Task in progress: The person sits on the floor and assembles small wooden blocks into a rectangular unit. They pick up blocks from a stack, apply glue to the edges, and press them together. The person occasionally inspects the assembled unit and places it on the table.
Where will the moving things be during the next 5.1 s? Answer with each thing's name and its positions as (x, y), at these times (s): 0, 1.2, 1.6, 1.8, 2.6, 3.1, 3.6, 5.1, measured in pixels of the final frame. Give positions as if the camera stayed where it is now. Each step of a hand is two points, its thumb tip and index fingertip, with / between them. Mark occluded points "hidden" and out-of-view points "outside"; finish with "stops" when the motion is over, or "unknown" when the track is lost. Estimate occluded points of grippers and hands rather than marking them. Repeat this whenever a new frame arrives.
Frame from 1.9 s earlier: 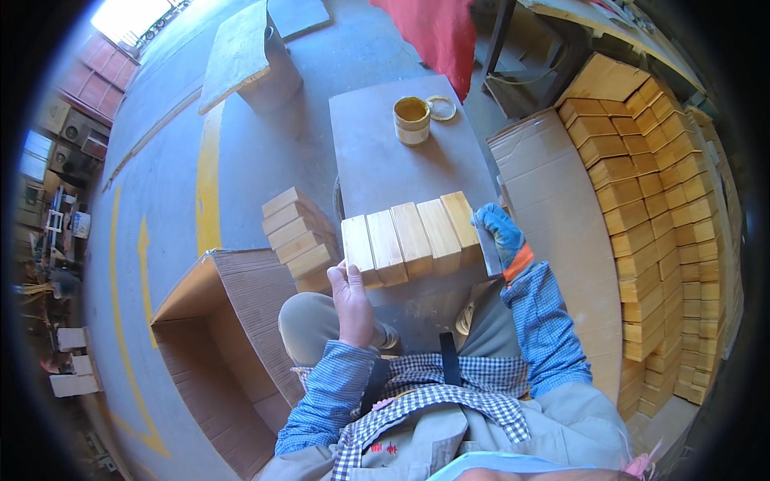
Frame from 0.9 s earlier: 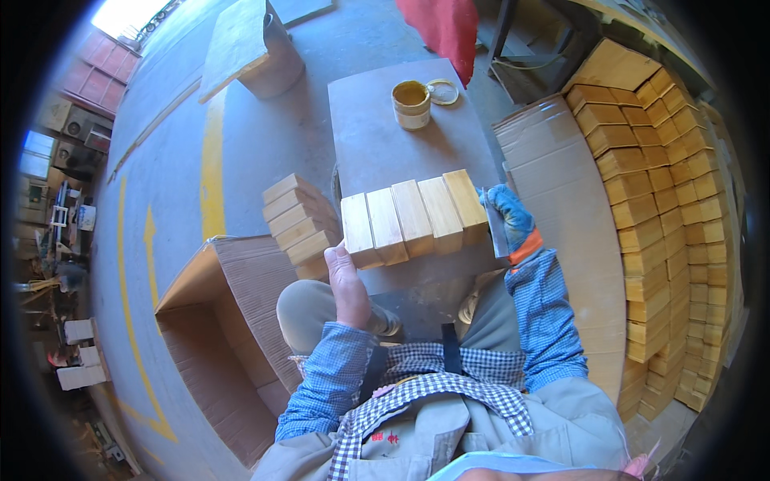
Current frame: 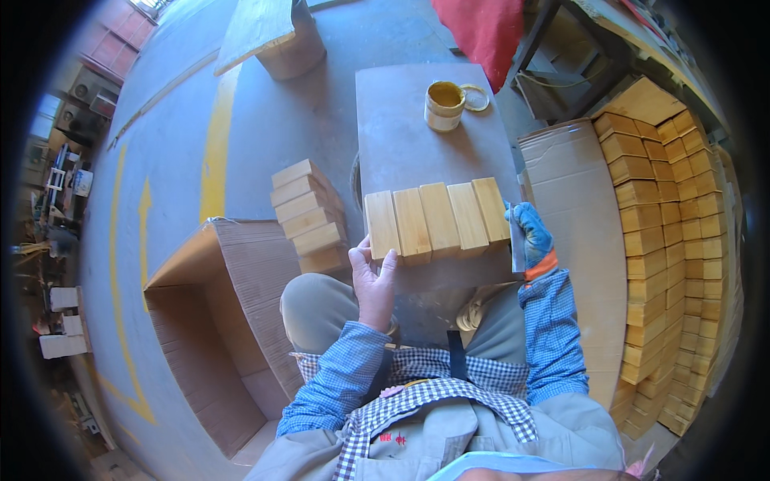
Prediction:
folded grey sandpaper: (516, 243) (471, 167) stops
small putty knife: hidden (441, 88) (441, 88) (441, 88) (443, 88) (456, 82) hidden (413, 208)
left hand: (393, 253)/(375, 239) (412, 270)/(409, 211) (412, 266)/(403, 221) (413, 265)/(403, 220) (412, 269)/(404, 223) (414, 265)/(403, 221) (415, 258)/(399, 212) (419, 254)/(392, 183)
right hand: (516, 215)/(509, 215) (474, 95)/(478, 96) (467, 95)/(470, 94) (480, 92)/(483, 92) (446, 95)/(452, 90) (464, 77)/(464, 77) (456, 93)/(454, 89) (432, 213)/(420, 200)

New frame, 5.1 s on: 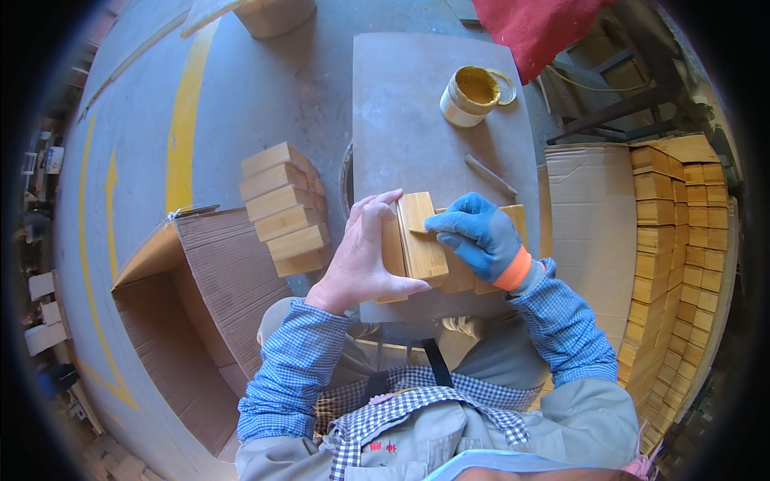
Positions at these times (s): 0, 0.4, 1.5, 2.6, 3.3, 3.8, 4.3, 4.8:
row of wooden blocks: (440, 250) (439, 252) (437, 250) (432, 240) (455, 248) (454, 247) (449, 238) (451, 227)
small putty knife: (422, 232) (420, 237) (419, 228) (424, 201) (528, 131) (514, 150) stops
left hand: (424, 288)/(397, 196) (425, 287)/(398, 195) (425, 287)/(396, 214) (425, 287)/(399, 218) (417, 287)/(399, 224) (415, 291)/(397, 218) (344, 245)/(368, 229) (335, 227)/(364, 214)
right hand: (445, 240)/(433, 223) (444, 243)/(428, 230) (442, 234)/(428, 222) (409, 265)/(440, 209) (528, 139)/(519, 144) (547, 170)/(538, 162) (553, 231)/(510, 210) (565, 224)/(515, 201)

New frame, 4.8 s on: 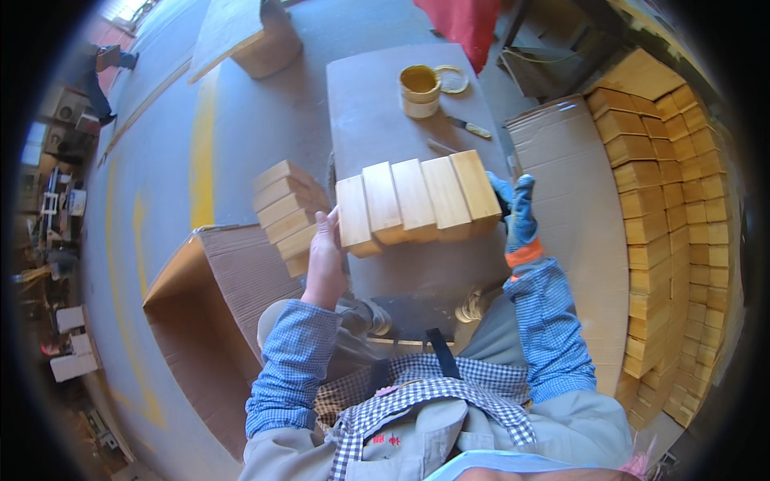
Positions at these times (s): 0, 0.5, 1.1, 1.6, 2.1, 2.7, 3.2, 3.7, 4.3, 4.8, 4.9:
small putty knife: (469, 126) (469, 126) (469, 126) (469, 126) (469, 126) (470, 127) (462, 123) (464, 124) (409, 170) (402, 174) (403, 175)
left hand: (319, 213)/(348, 204) (318, 212)/(343, 205) (324, 212)/(347, 203) (330, 213)/(348, 205) (340, 217)/(349, 211) (377, 227)/(349, 209) (405, 244)/(374, 205) (419, 269)/(414, 225) (419, 280)/(425, 229) stops
right hand: (525, 177)/(482, 173) (521, 180)/(482, 174) (522, 183)/(482, 176) (518, 183)/(484, 178) (518, 184)/(484, 183) (486, 142)/(489, 135) (470, 131)/(474, 119) (472, 134)/(475, 127) (437, 179)/(417, 168) (428, 182)/(412, 174) (428, 182)/(412, 174)

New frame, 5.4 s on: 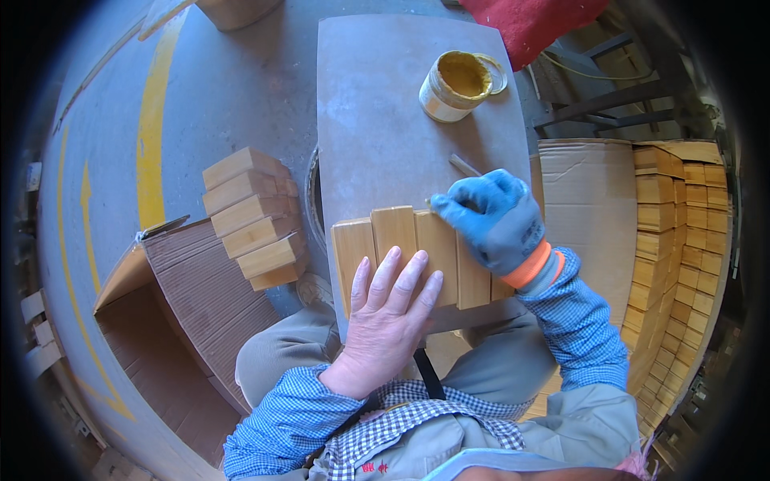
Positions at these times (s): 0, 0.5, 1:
small putty knife: (431, 202) (429, 178) hidden
right hand: (456, 212)/(438, 199) (426, 199)/(441, 185) (476, 168)/(469, 161)

